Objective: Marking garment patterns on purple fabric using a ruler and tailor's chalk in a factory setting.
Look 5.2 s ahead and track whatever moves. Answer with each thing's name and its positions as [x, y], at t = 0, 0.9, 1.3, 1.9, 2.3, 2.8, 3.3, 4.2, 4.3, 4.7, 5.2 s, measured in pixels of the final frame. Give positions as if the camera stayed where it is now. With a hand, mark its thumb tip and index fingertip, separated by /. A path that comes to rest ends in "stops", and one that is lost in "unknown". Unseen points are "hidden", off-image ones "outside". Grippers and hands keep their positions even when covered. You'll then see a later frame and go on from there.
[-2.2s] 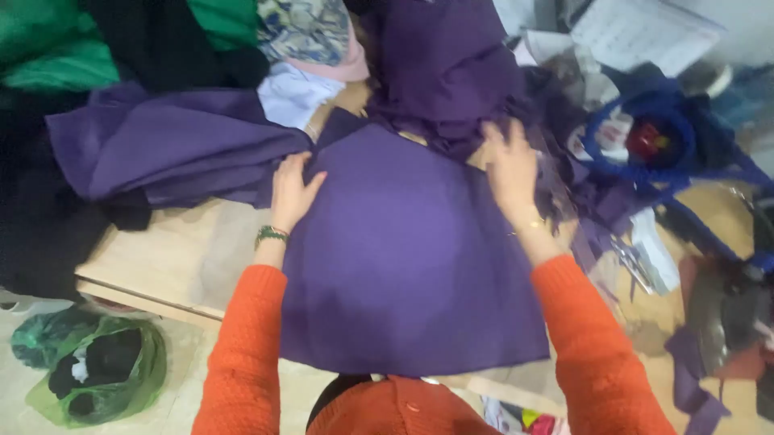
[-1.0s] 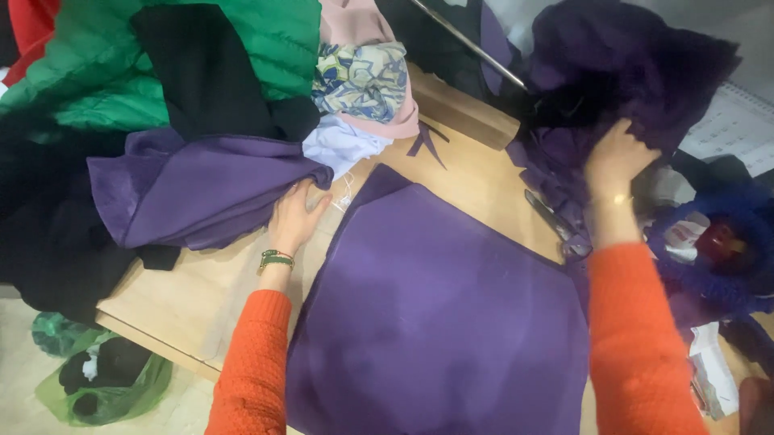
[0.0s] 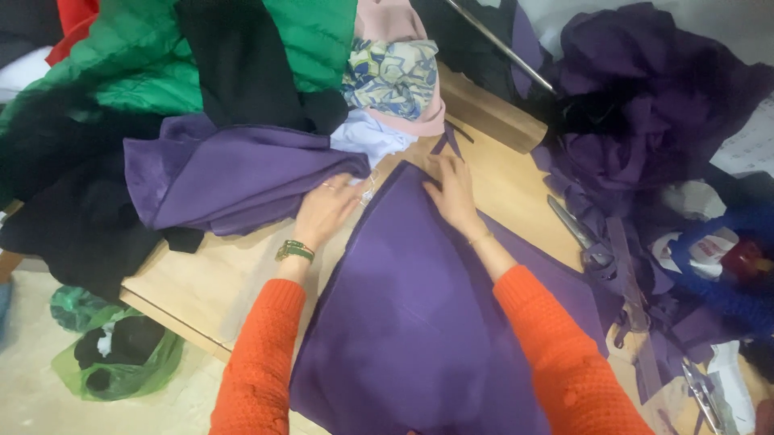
flat purple fabric panel with chalk marks: [429, 314] [428, 316] [429, 311] [434, 313] [446, 324] [462, 341] [428, 307] [429, 318] [431, 317] stops
bunch of purple fabric scraps: [629, 278] [629, 278] [629, 278] [629, 278] [629, 278] [629, 278] [750, 366] [682, 297] [682, 295] [669, 259] [638, 264]
long clear plastic ruler: [631, 290] [631, 290] [631, 290] [631, 290] [631, 290] [631, 290] [709, 408] [693, 379] [693, 402] stops
left hand: [359, 199]/[362, 187] [367, 238]/[353, 234] [358, 236]/[351, 242] [356, 236]/[351, 240] [358, 236]/[351, 240] [354, 251]/[337, 245] [338, 235]/[326, 236] [555, 346]/[553, 317] [561, 338]/[560, 309] [542, 287]/[548, 267] [532, 262]/[535, 251]
right hand: [426, 184]/[429, 158] [431, 188]/[432, 184] [432, 176]/[435, 175] [424, 173]/[425, 172] [440, 240]/[448, 218] [621, 341]/[619, 323] [625, 315]/[638, 306] [629, 294]/[643, 285] [613, 294]/[615, 284] [629, 279]/[628, 263] [599, 306]/[602, 301]

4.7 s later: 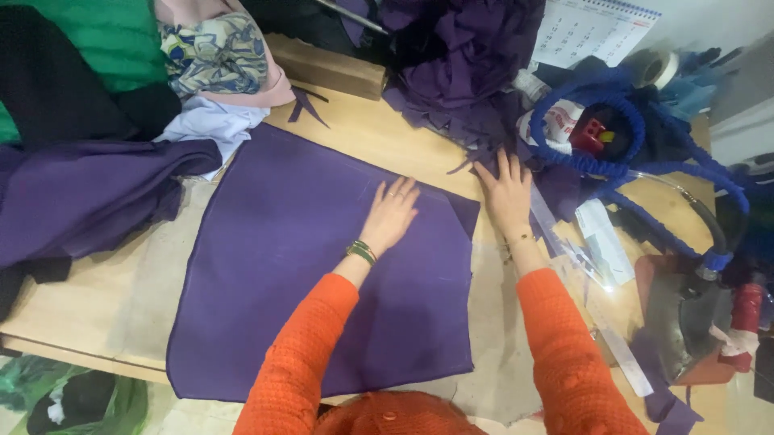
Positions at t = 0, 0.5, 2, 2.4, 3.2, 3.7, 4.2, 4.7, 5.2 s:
bunch of purple fabric scraps: [490, 145] [487, 163] [487, 163] [487, 163] [487, 163] [485, 149] [480, 157] stops
left hand: [417, 210]/[417, 190] [407, 191]/[404, 180] [395, 183]/[391, 171] [395, 176]/[389, 172] [397, 212]/[391, 195] [393, 245]/[374, 213] [319, 186]/[296, 171] [246, 163]/[234, 162] [238, 158]/[230, 159]
right hand: [481, 178]/[478, 164] [465, 210]/[468, 206] [480, 206]/[484, 206] [483, 210]/[491, 206] [473, 206]/[482, 191] [483, 184]/[482, 164] [428, 251]/[441, 220] [436, 250]/[451, 228] [437, 250]/[451, 228]

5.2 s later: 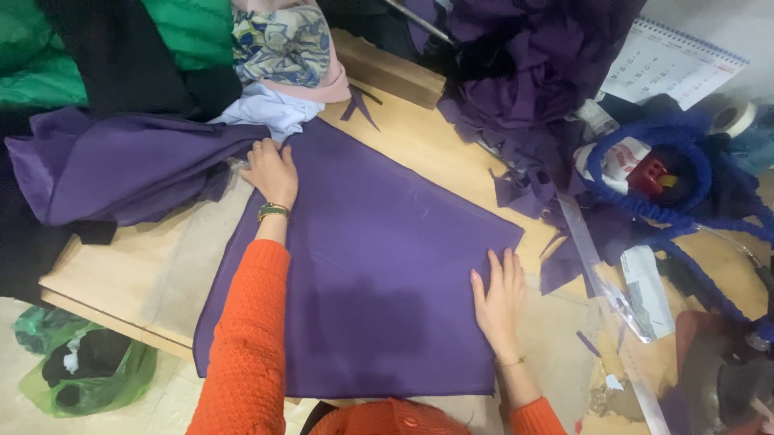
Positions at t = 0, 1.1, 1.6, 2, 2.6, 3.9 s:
left hand: [286, 149]/[279, 150] [283, 175]/[268, 171] [349, 180]/[344, 163] [332, 147]/[320, 128] [458, 248]/[459, 229] [464, 346]/[472, 307]
right hand: [474, 273]/[491, 253] [493, 258]/[509, 260] [510, 265]/[535, 253] [483, 285]/[499, 263] [425, 339]/[431, 306] [458, 408]/[457, 384]

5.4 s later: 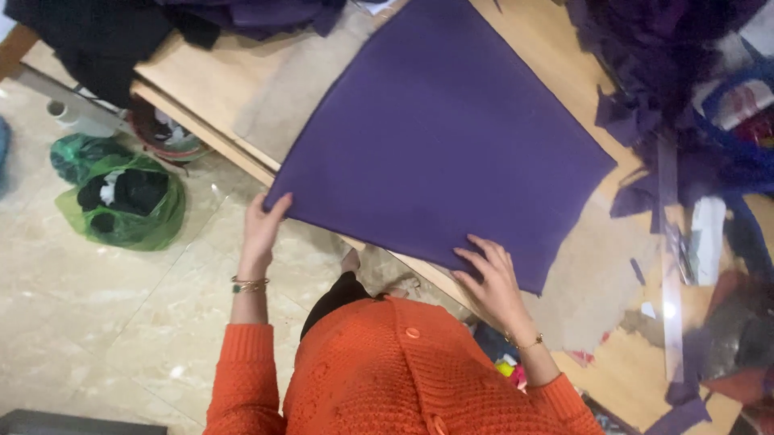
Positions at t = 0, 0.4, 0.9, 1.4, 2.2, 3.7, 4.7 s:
flat purple fabric panel with chalk marks: [441, 151] [442, 150] [445, 153] [440, 141] [442, 141] [455, 134] [450, 138]
left hand: [296, 191]/[288, 196] [279, 185]/[275, 192] [275, 195]/[274, 200] [294, 187]/[288, 189] [296, 168]/[296, 177] [288, 131]/[282, 132] [484, 281]/[510, 247]
right hand: [455, 275]/[455, 254] [466, 262]/[464, 260] [452, 241]/[450, 228] [396, 128]/[392, 109] [446, 121]/[451, 99] [490, 13]/outside [563, 301]/[592, 291]

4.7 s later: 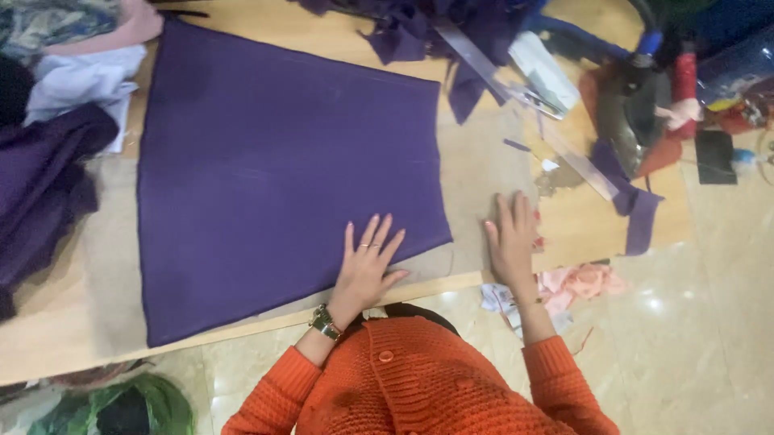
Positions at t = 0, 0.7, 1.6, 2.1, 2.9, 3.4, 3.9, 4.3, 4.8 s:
left hand: [411, 272]/[405, 230] [419, 257]/[407, 243] [233, 292]/[196, 285] [252, 275]/[210, 256] [323, 196]/[304, 164] [321, 197]/[303, 166] [324, 199]/[304, 167] [325, 200]/[305, 168] [272, 242]/[233, 222]
right hand: [485, 222]/[497, 196] [486, 221]/[497, 199] [342, 253]/[336, 226] [303, 285]/[288, 260] [403, 117]/[414, 66] [374, 150]/[392, 110] [354, 124]/[373, 39] [324, 154]/[331, 112] [259, 162]/[259, 117]

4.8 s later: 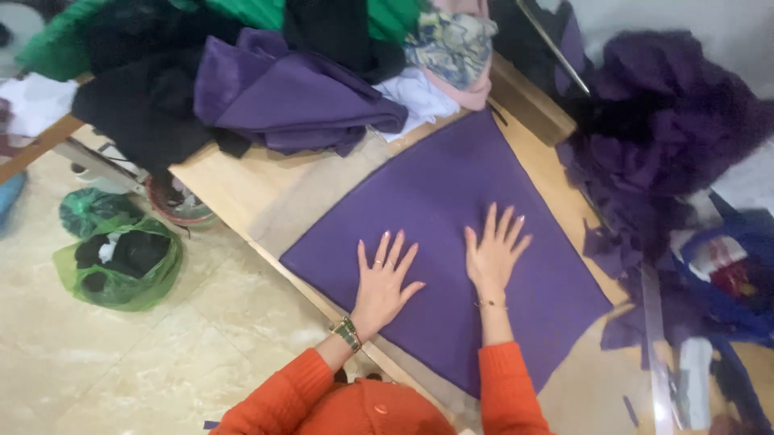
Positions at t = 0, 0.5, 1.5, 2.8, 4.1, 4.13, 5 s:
flat purple fabric panel with chalk marks: [453, 254] [453, 254] [453, 254] [457, 253] [403, 287] [403, 284] [418, 258]
left hand: [425, 282]/[417, 245] [416, 280]/[404, 244] [416, 280]/[406, 245] [391, 308]/[387, 313] [348, 172]/[355, 162] [348, 170]/[356, 160] [390, 112]/[391, 106]
right hand: [465, 228]/[494, 205] [452, 173]/[485, 139] [434, 145]/[445, 131] [463, 401]/[481, 382] [528, 279]/[533, 277] [527, 275]/[531, 273] [551, 258]/[554, 264]

